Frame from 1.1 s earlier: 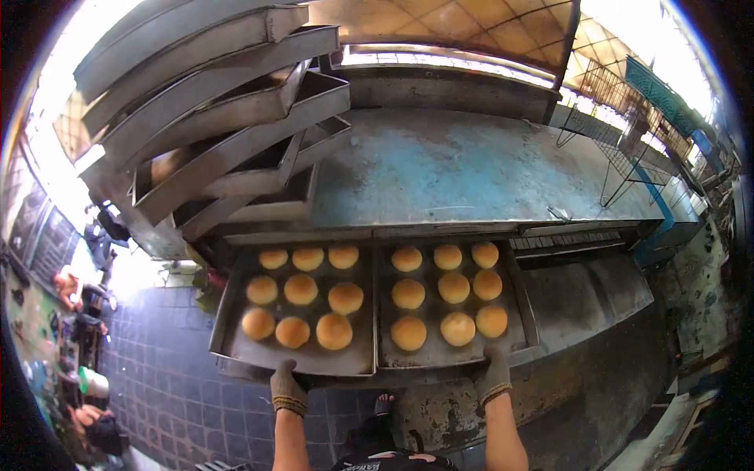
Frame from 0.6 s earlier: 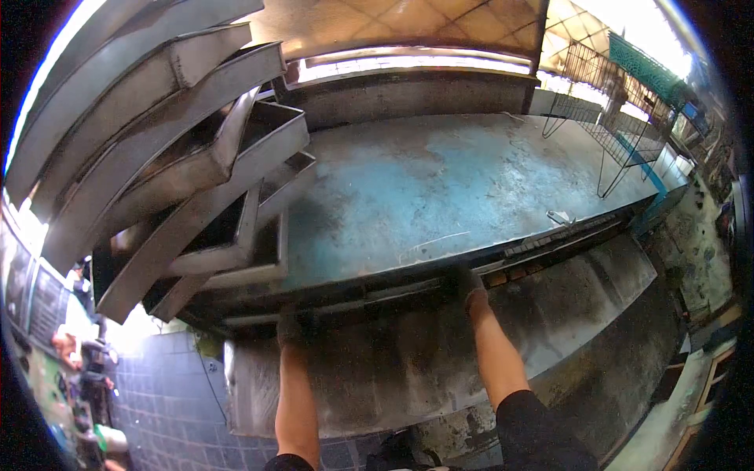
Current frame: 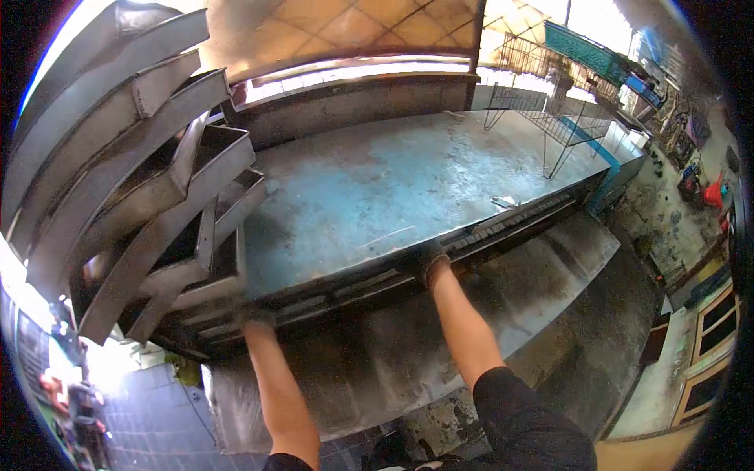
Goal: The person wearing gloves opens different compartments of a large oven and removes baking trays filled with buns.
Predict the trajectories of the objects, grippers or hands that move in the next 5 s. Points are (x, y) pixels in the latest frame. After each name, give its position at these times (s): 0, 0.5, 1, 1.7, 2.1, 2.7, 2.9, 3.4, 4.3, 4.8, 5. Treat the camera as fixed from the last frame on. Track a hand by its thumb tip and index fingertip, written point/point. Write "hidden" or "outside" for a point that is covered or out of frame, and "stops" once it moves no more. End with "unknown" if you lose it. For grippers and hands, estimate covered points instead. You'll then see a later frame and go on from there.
metal tray of pale buns: (265, 313) (248, 347) outside (324, 444) hidden hidden hidden hidden hidden hidden hidden
metal tray of pale buns: (406, 258) (420, 303) (495, 455) (443, 399) hidden hidden hidden hidden hidden hidden hidden
metal tray of golden buns: hidden hidden hidden hidden hidden hidden hidden hidden (566, 309) (636, 338) (646, 321)
metal tray of golden buns: hidden hidden hidden hidden hidden hidden hidden hidden (597, 278) (638, 305) (644, 288)
left hand: (239, 287)/(247, 274) (279, 415)/(279, 406) outside outside (346, 429)/(338, 423) (350, 418)/(348, 420) (420, 412)/(415, 414) (525, 330)/(522, 332) (552, 330)/(548, 331) (627, 385)/(623, 383) (633, 374)/(628, 372)
right hand: (399, 247)/(399, 236) (478, 343)/(466, 338) outside (480, 425)/(471, 420) (460, 376)/(450, 375) (469, 366)/(466, 364) (501, 400)/(494, 397) (599, 316)/(595, 314) (598, 276)/(592, 278) (654, 324)/(646, 324) (657, 313)/(650, 312)

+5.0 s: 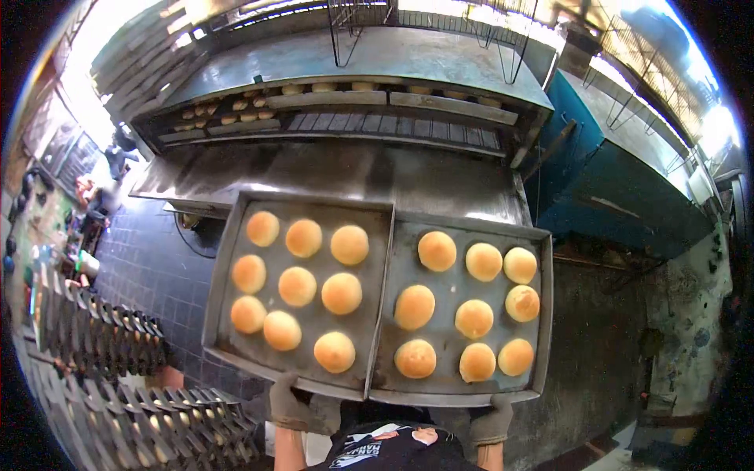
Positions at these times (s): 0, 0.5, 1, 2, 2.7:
metal tray of golden buns: (299, 290) (314, 139) (329, 115) hidden (336, 106)
metal tray of golden buns: (469, 311) (439, 157) (437, 115) hidden (436, 112)
metal tray of pale buns: (326, 92) (326, 92) (325, 93) (323, 97) (282, 300)
metal tray of pale buns: (454, 99) (454, 99) (453, 102) (452, 107) (456, 307)
left hand: (293, 375)/(299, 369) (299, 207)/(306, 205) (318, 147)/(329, 147) (340, 100)/(337, 97) (278, 381)/(284, 372)
right hand: (496, 398)/(490, 383) (479, 244)/(473, 236) (473, 160)/(468, 160) (469, 116)/(459, 110) (461, 404)/(455, 389)

